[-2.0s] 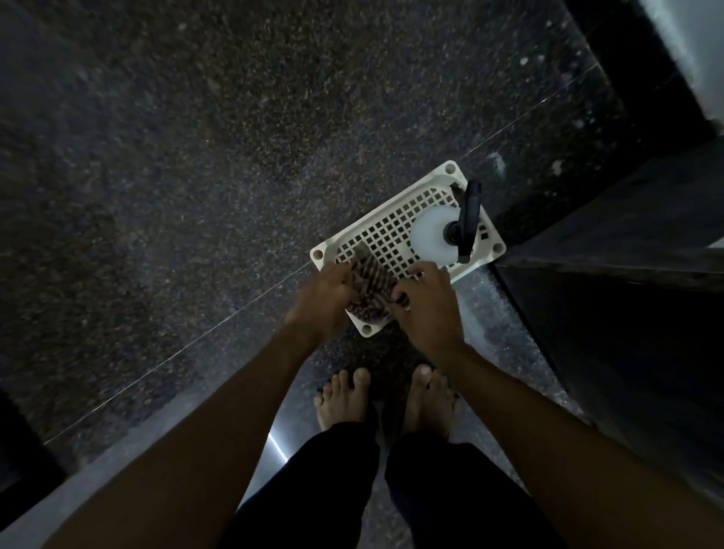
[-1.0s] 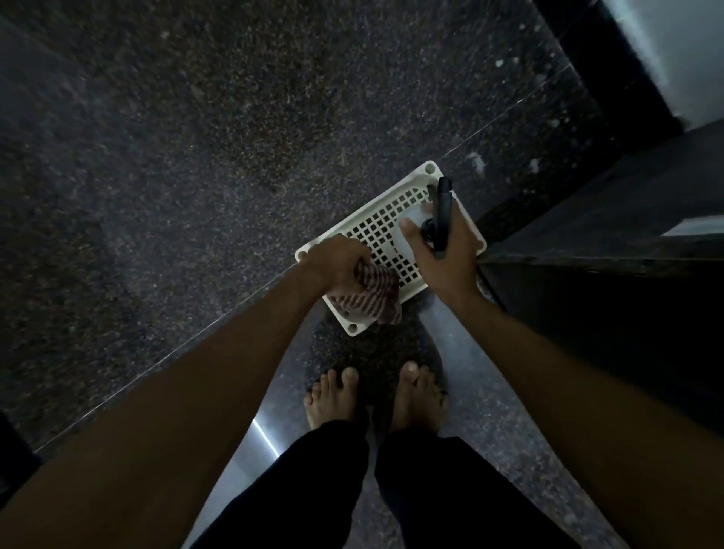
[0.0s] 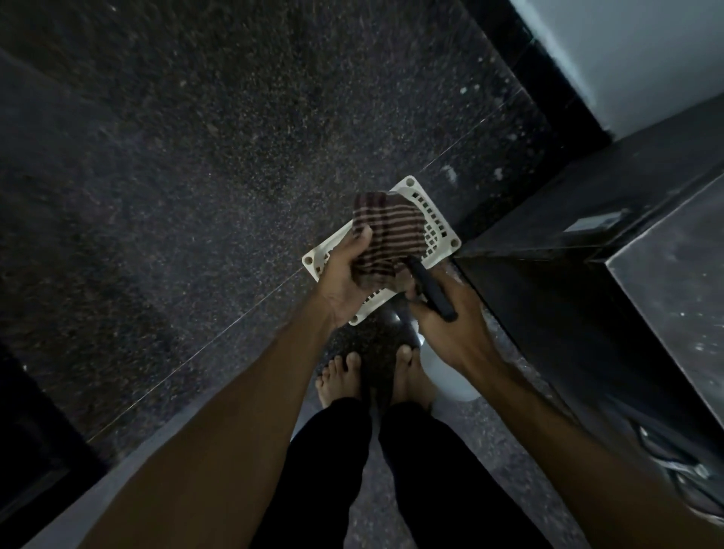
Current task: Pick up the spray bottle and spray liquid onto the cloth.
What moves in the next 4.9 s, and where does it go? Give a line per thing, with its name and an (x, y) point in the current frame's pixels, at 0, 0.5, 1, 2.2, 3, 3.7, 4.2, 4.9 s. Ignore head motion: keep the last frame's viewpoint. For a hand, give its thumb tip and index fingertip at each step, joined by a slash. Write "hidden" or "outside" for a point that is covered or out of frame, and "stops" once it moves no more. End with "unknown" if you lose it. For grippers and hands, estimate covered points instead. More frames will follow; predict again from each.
brown striped cloth: (388, 238) (396, 240) (390, 243) (401, 241) (403, 247) (393, 251) (365, 241) (339, 233)
white spray bottle with black nozzle: (446, 349) (450, 370) (452, 368) (448, 373) (456, 378) (462, 363) (429, 323) (413, 229)
left hand: (373, 232)/(386, 233) (380, 231)/(384, 222) (372, 234)/(380, 223) (384, 234)/(391, 227) (387, 238)/(394, 231) (377, 241)/(384, 233) (352, 230)/(356, 224) (324, 226)/(331, 219)
right hand: (414, 300)/(412, 300) (412, 286)/(423, 312) (407, 286)/(424, 311) (424, 282)/(437, 321) (407, 292)/(432, 327) (419, 281)/(433, 311) (408, 279)/(415, 271) (400, 214)/(433, 193)

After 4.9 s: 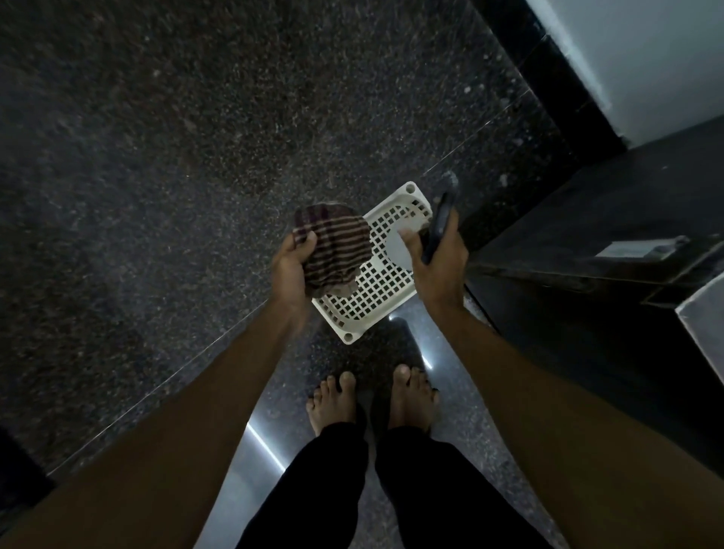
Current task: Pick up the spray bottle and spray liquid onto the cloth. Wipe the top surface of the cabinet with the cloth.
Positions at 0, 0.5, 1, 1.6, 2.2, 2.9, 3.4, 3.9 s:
brown striped cloth: (334, 247) (338, 252) (625, 372) outside outside outside outside outside
left hand: (317, 240)/(325, 231) (324, 239)/(330, 234) (609, 301)/(640, 296) outside outside outside outside outside
right hand: (403, 227)/(439, 204) (415, 294)/(427, 285) outside/(598, 342) unknown

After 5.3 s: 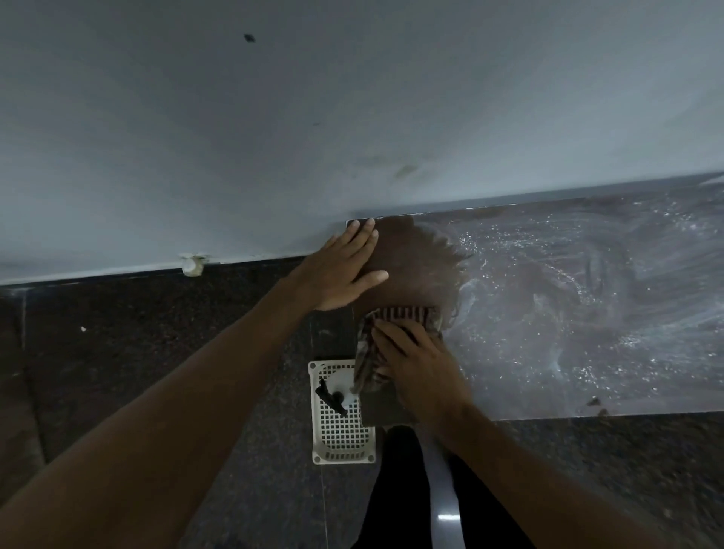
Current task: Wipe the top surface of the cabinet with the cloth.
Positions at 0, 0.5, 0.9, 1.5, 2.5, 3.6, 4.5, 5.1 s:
brown striped cloth: (394, 337) (383, 335) (383, 305) (387, 373) (411, 377) (458, 396) (438, 368) (463, 372)
left hand: (386, 274)/(375, 228) (391, 259)/(401, 220) (388, 254)/(401, 219) (392, 268)/(403, 218) (401, 324)/(392, 247) (396, 332)/(391, 242) stops
right hand: (393, 383)/(380, 331) (362, 374)/(355, 330) (358, 333)/(356, 293) (368, 410)/(363, 364) (401, 400)/(399, 359) (454, 436)/(436, 388) (421, 391)/(435, 352) (443, 392)/(455, 355)

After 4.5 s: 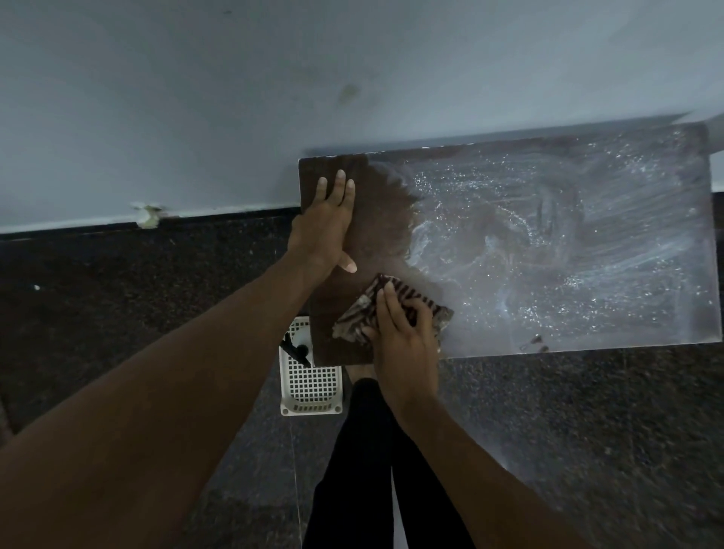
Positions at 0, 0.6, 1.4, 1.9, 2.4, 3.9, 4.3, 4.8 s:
brown striped cloth: (390, 310) (413, 312) (412, 300) (415, 274) (421, 290) (407, 228) (410, 283) (395, 244)
left hand: (347, 275)/(344, 182) (347, 272)/(344, 180) (348, 272)/(344, 180) (350, 273)/(344, 181) (350, 273)/(345, 180) (349, 270)/(345, 180) (353, 276)/(345, 182) (345, 258)/(346, 177)
right hand: (373, 332)/(388, 294) (393, 331)/(407, 297) (400, 357)/(396, 294) (403, 320)/(398, 274) (418, 336)/(404, 289) (389, 261)/(382, 222) (419, 327)/(391, 280) (388, 285)/(370, 242)

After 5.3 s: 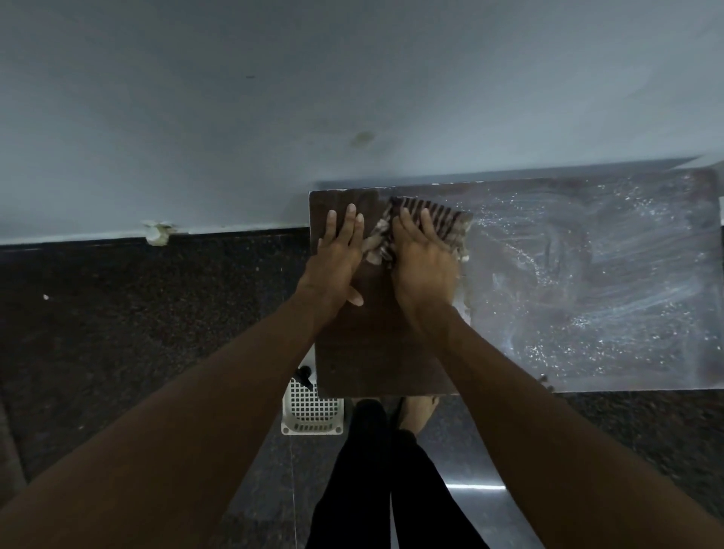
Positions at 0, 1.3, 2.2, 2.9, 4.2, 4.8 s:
brown striped cloth: (421, 230) (418, 212) (422, 204) (441, 246) (379, 328) (386, 303)
left hand: (362, 306)/(353, 214) (361, 302)/(343, 211) (364, 301)/(339, 199) (359, 308)/(346, 195) (335, 310)/(348, 196) (374, 262)/(349, 192)
right hand: (403, 249)/(395, 215) (405, 231)/(392, 195) (416, 224)/(401, 183) (429, 269)/(421, 228) (365, 374)/(357, 325) (375, 336)/(366, 293)

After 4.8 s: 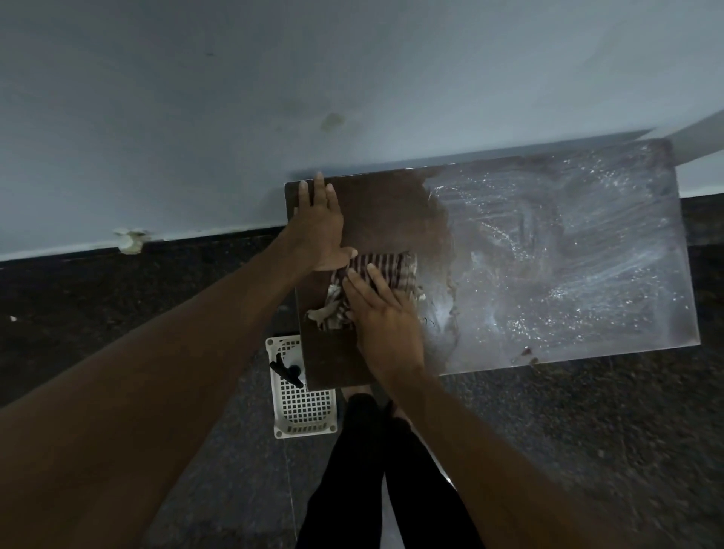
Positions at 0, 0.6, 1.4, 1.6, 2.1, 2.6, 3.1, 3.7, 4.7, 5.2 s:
brown striped cloth: (369, 289) (441, 213) (447, 236) (438, 181) (433, 186) (447, 327) (446, 262) (461, 305) (454, 361) (469, 341)
left hand: (354, 250)/(324, 181) (351, 280)/(329, 187) (352, 281)/(329, 187) (352, 281)/(329, 186) (353, 282)/(330, 187) (354, 282)/(333, 188) (357, 284)/(334, 188) (355, 282)/(335, 189) (372, 300)/(340, 191) (371, 301)/(340, 189)
right hand: (360, 323)/(348, 280) (427, 232)/(426, 195) (433, 263)/(433, 223) (422, 201)/(419, 164) (426, 198)/(414, 166) (433, 364)/(437, 317) (428, 285)/(431, 249) (439, 323)/(450, 291) (441, 381)/(450, 354) (441, 353)/(459, 333)

